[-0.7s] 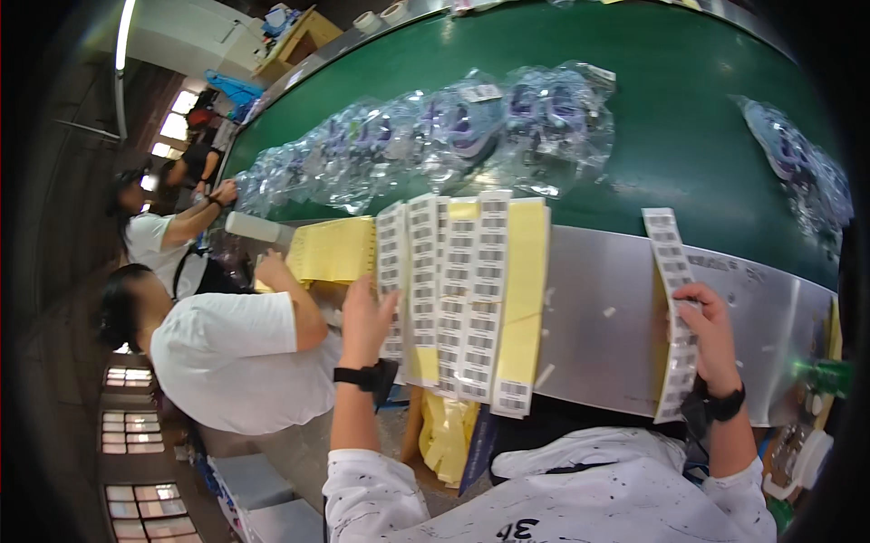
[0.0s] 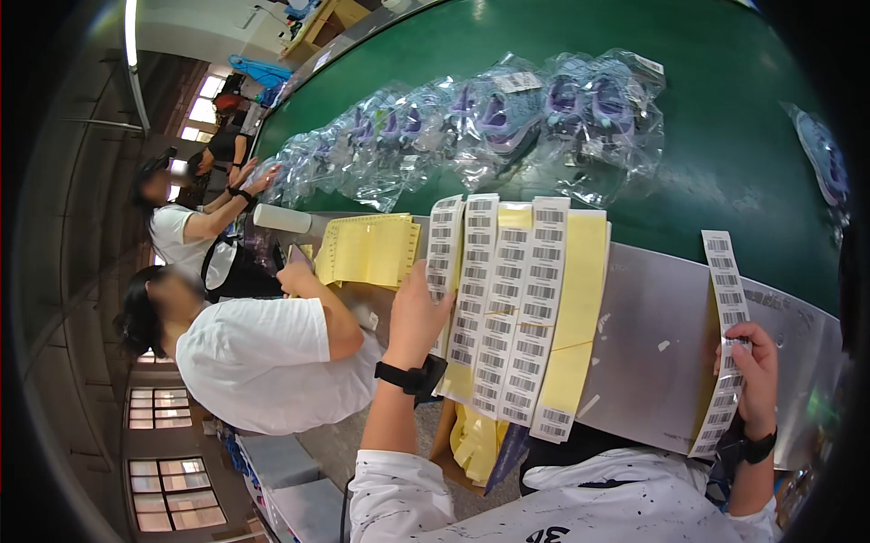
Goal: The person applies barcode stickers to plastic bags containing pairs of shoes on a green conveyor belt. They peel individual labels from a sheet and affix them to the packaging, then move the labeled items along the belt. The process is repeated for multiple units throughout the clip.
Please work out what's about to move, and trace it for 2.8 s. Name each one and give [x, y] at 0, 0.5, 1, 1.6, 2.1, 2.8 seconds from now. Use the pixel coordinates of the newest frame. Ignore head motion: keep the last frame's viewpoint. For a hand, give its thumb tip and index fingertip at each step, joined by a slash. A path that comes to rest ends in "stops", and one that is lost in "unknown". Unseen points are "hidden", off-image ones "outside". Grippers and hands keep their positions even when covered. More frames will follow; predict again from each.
left hand: [447, 292]/[426, 263] [459, 281]/[439, 257] [498, 233]/[482, 196] [497, 231]/[490, 200] [498, 221]/[495, 198] [487, 263]/[466, 234]

